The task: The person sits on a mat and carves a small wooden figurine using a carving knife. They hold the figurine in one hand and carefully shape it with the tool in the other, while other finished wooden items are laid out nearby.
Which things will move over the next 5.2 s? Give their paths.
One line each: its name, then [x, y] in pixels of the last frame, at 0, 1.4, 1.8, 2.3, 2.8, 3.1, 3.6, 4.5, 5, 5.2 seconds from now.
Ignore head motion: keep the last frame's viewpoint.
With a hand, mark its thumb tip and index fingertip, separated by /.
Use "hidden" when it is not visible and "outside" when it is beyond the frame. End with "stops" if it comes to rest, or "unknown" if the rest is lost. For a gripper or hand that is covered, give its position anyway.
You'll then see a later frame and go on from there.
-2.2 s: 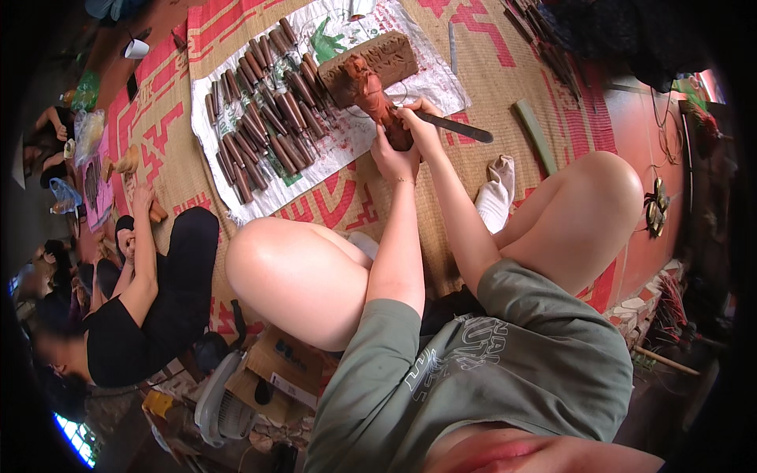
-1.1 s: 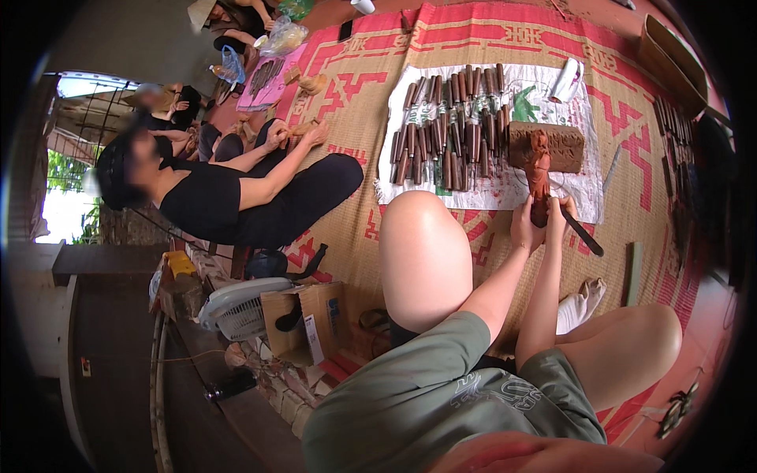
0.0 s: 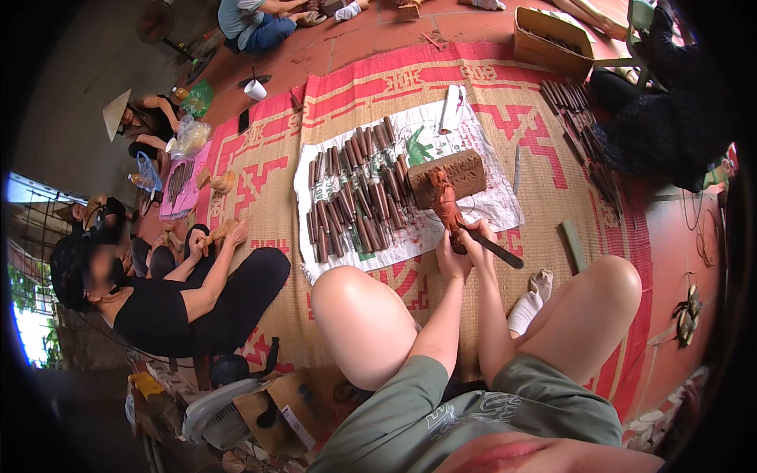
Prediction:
dark-handled carving knife: [492, 247] [487, 242] [486, 244] [490, 248] [487, 250] [486, 250] [486, 248] [498, 255] [507, 255] [511, 253]
right hand: [462, 229]/[467, 230] [458, 219]/[464, 221] [457, 222]/[464, 224] [462, 227]/[467, 229] [460, 224]/[466, 226] [461, 228]/[467, 231] [465, 226]/[471, 231] [476, 230]/[480, 235] [482, 232]/[486, 236] [486, 232]/[488, 235]

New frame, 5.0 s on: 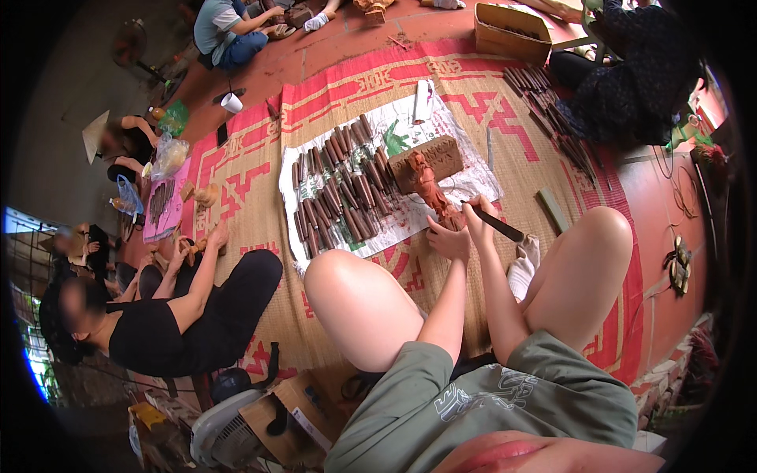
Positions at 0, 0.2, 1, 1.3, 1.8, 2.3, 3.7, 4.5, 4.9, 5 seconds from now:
dark-handled carving knife: [493, 222] [497, 221] [491, 224] [487, 224] [490, 222] [466, 211] [478, 215] stops
left hand: [466, 220]/[426, 217] [465, 223]/[424, 217] [454, 229]/[416, 226] [453, 228]/[418, 229] [456, 226]/[425, 226] [453, 213]/[426, 218] stops
right hand: [467, 204]/[471, 207] [470, 204]/[473, 207] [462, 209]/[466, 212] [459, 211]/[463, 213] [459, 206]/[458, 207] [446, 199]/[449, 198] [456, 203]/[459, 207] stops

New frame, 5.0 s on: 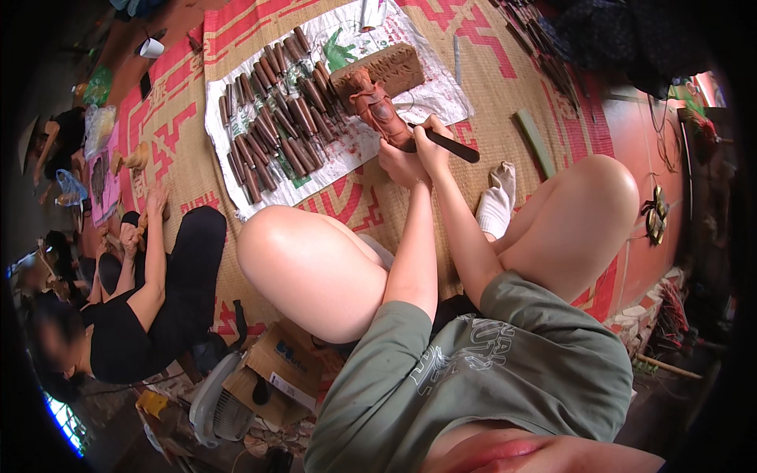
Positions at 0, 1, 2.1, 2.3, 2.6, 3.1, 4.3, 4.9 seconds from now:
dark-handled carving knife: [442, 141] [438, 138] [430, 126] [428, 124] [430, 127] [432, 127] [434, 139] [434, 141]
right hand: [416, 125]/[420, 129] [415, 124]/[418, 128] [403, 113]/[405, 111] [401, 114]/[403, 111] [404, 115]/[407, 116] [407, 115]/[410, 118] [407, 123]/[409, 122] [408, 123]/[411, 124]

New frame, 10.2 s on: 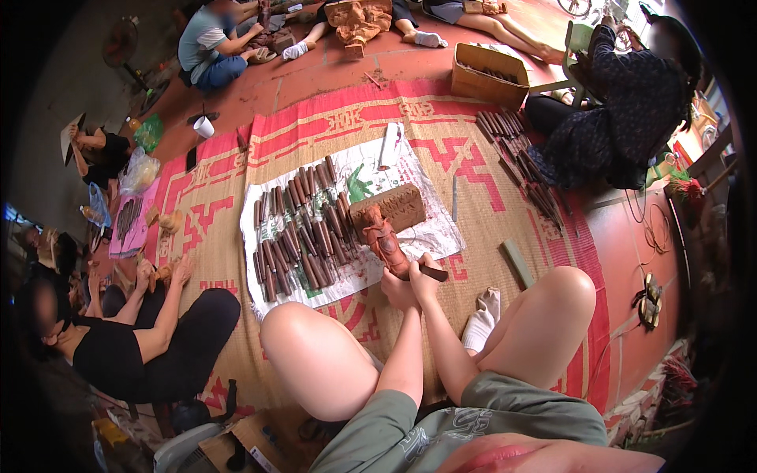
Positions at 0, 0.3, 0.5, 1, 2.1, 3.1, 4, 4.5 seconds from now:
dark-handled carving knife: [427, 271] [442, 271] [445, 246] [463, 231] [434, 267] [417, 260] stops
right hand: [415, 260]/[418, 264] [426, 260]/[427, 264] [426, 242]/[426, 243] [427, 230]/[421, 235] [405, 255]/[412, 256] [391, 247]/[395, 248] stops

